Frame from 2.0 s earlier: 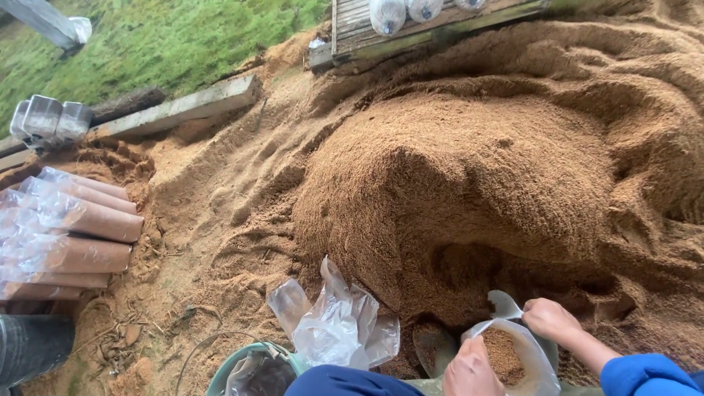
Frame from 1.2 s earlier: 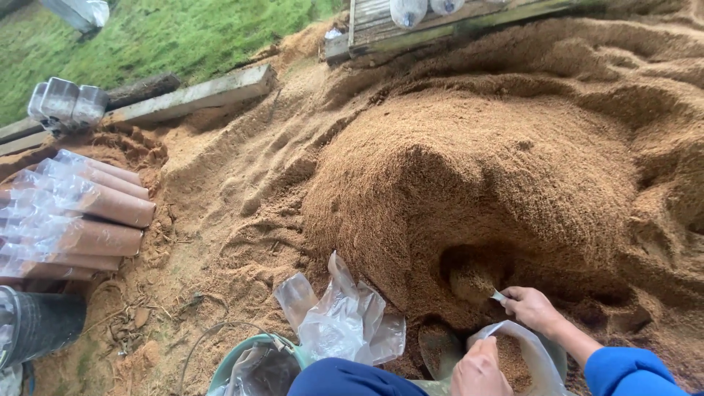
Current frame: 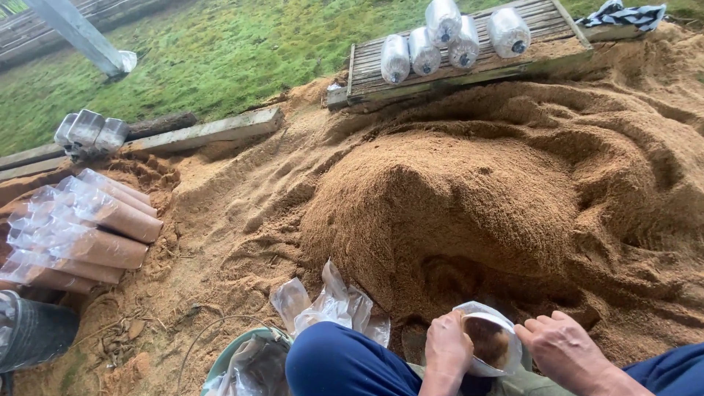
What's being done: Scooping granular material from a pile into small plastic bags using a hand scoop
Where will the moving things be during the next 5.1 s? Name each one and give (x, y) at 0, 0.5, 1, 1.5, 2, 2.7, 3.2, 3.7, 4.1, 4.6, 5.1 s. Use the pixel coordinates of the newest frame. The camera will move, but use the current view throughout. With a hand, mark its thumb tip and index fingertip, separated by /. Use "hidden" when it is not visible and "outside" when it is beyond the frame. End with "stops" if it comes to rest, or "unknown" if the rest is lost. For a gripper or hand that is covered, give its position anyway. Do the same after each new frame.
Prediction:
white plastic scoop: (498, 327) (506, 288) (502, 289) (484, 269) (465, 277) (495, 266) (494, 309) (497, 316) (512, 275) (504, 295) (466, 293)
clear plastic bag of sawdust: (487, 341) (484, 340) (486, 330) (484, 317) (482, 319) (483, 327) (484, 329) (482, 329) (482, 327) (480, 318) (480, 314)
left hand: (455, 334)/(460, 321) (452, 340)/(457, 326) (456, 333)/(460, 323) (458, 319)/(464, 307) (460, 325)/(463, 306) (451, 325)/(460, 306) (452, 325)/(464, 308) (449, 324)/(457, 304) (451, 326)/(455, 314) (453, 324)/(456, 310) (451, 320)/(455, 299)
right hand: (528, 337)/(528, 336) (540, 303)/(535, 313) (524, 296)/(517, 298) (499, 283)/(498, 287) (472, 282)/(468, 282) (518, 283)/(508, 279) (529, 323)/(520, 314) (523, 324)/(530, 328) (544, 285)/(534, 284) (521, 299)/(525, 311) (468, 296)/(467, 297)

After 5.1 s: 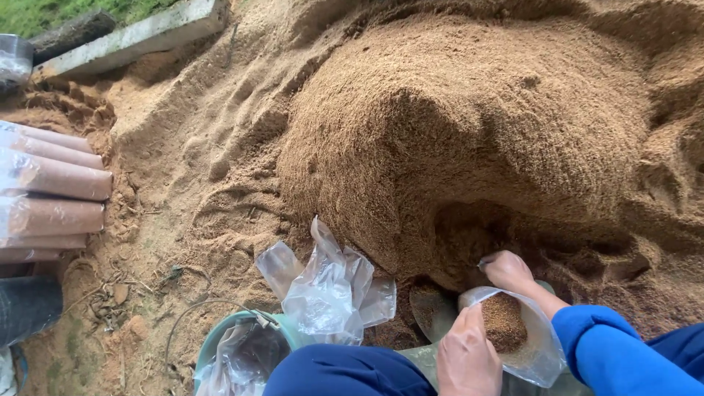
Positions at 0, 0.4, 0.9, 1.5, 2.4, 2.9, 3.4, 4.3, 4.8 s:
white plastic scoop: (483, 263) (482, 249) (522, 260) (529, 334) (535, 275) (506, 274) (474, 254) (544, 282) (522, 347)
clear plastic bag of sawdust: (513, 331) (513, 336) (513, 352) (512, 361) (508, 350) (511, 336) (509, 331) (511, 355) (507, 363)
left hand: (473, 339)/(478, 308) (475, 341)/(478, 314) (470, 353)/(478, 323) (469, 357)/(481, 327) (470, 357)/(473, 336) (470, 339)/(476, 321) (474, 334)/(478, 306) (468, 365)/(476, 317) (465, 359)/(475, 324)
right hand: (485, 268)/(483, 265) (494, 259)/(490, 254) (557, 283)/(538, 277) (574, 359)/(565, 350) (569, 291)/(554, 286) (526, 287)/(523, 280) (483, 263)/(479, 260) (589, 315)/(568, 299) (562, 369)/(563, 364)

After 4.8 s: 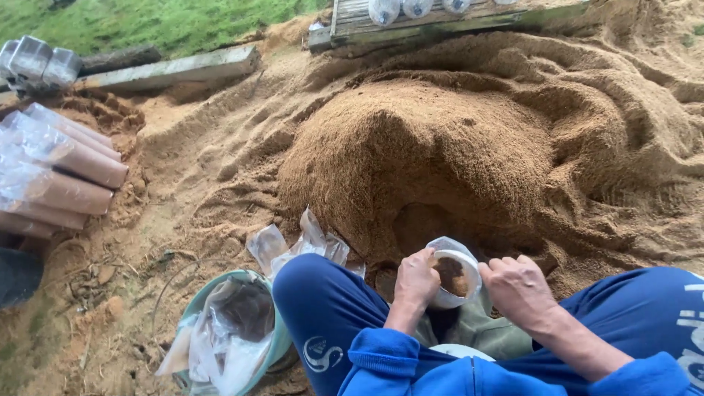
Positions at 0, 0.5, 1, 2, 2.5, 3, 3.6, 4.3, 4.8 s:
white plastic scoop: (464, 264) (444, 269) (446, 268) (448, 266) (450, 268) (454, 273) (460, 274) (446, 269) (448, 282)
left hand: (424, 272)/(433, 251) (428, 275)/(424, 284) (432, 274)/(428, 283) (430, 276)/(426, 284) (434, 277)/(427, 285) (427, 272)/(421, 281) (424, 266)/(421, 274) (430, 282)/(425, 289) (432, 283)/(425, 290)
right hand: (490, 277)/(490, 273) (461, 275)/(468, 287) (449, 284)/(454, 285) (460, 270)/(465, 279) (451, 287)/(454, 290) (480, 286)/(469, 288) (479, 296)/(476, 299) (458, 280)/(459, 285) (467, 288)/(471, 296)

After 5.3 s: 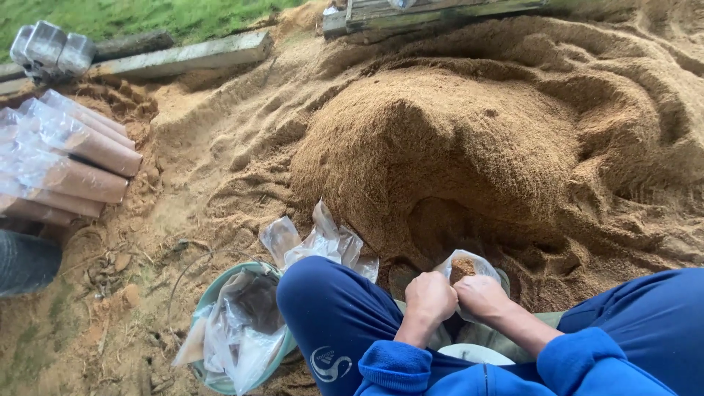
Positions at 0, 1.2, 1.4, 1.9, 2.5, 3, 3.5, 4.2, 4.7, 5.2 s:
white plastic scoop: hidden (464, 270) (465, 275) (464, 273) (463, 270) (457, 274) (466, 291) (453, 275) (468, 287) (478, 287)
left hand: (452, 286)/(438, 295) (450, 295)/(440, 302) (450, 288)/(441, 299) (454, 295)/(444, 301) (446, 281)/(438, 289) (444, 282)/(435, 292) (443, 269)/(432, 285) (446, 275)/(435, 289) (443, 290)/(435, 297) (440, 288)/(434, 293)
right hand: (462, 296)/(466, 302) (475, 286)/(482, 289) (481, 282)/(484, 289) (461, 285)/(466, 287) (477, 275)/(476, 281) (472, 283)/(475, 287) (482, 289)/(486, 292) (462, 284)/(472, 287) (488, 287)/(491, 292) (500, 308)/(486, 292)

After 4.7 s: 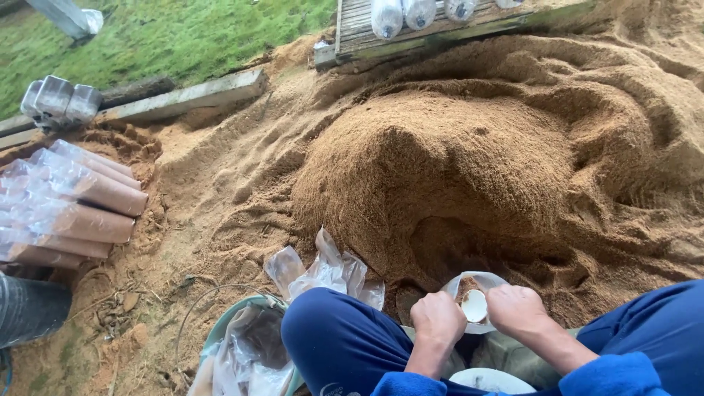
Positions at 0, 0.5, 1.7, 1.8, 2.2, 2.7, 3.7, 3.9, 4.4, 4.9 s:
white plastic scoop: (476, 305) (487, 305) (472, 313) (467, 312) (474, 310) (484, 302) (502, 248) (494, 251) (459, 245) (454, 246)
clear plastic bag of sawdust: (473, 300) (478, 297) (475, 302) (474, 301) (478, 308) (476, 308) (488, 312) (487, 308) (481, 300) (482, 297)
left hand: (450, 310)/(443, 316) (447, 307)/(442, 313) (454, 317)/(445, 321) (455, 314)/(446, 321) (452, 314)/(446, 322) (456, 312)/(441, 319) (459, 300)/(443, 303) (460, 298)/(445, 308) (473, 305)/(461, 310) (475, 310)/(459, 309)
right hand: (497, 304)/(501, 309) (510, 326)/(495, 310) (491, 317)/(495, 322) (486, 317)/(492, 323) (494, 312)/(500, 317) (500, 305)/(496, 303) (522, 255)/(522, 266) (509, 256)/(512, 264) (469, 249)/(468, 250) (466, 249)/(463, 253)

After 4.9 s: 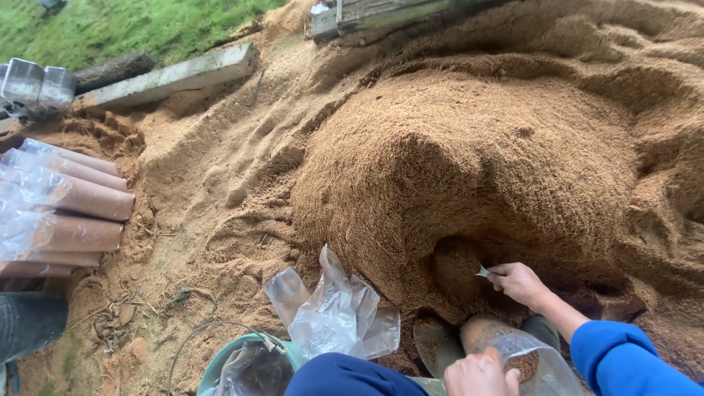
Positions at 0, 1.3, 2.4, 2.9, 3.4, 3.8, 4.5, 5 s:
white plastic scoop: (477, 271) (549, 373) (520, 372) (519, 376) (520, 370) (522, 368) (541, 308) (522, 269)
clear plastic bag of sawdust: (518, 356) (527, 388) outside (508, 378) (513, 381) (510, 378) (517, 382) (509, 358)
left hand: (510, 374)/(488, 370) (483, 362)/(474, 366) (474, 382)/(465, 379) (482, 381)/(460, 382) (477, 378)/(468, 382) (480, 380)/(466, 383) (480, 394)/outside (486, 372)/(475, 376)
right hand: (493, 277)/(488, 279) outside/(572, 391) (552, 386)/(548, 373) (549, 395)/(540, 373) (548, 388)/(541, 366) (554, 388)/(549, 366) (566, 324)/(565, 333) (540, 287)/(538, 280)

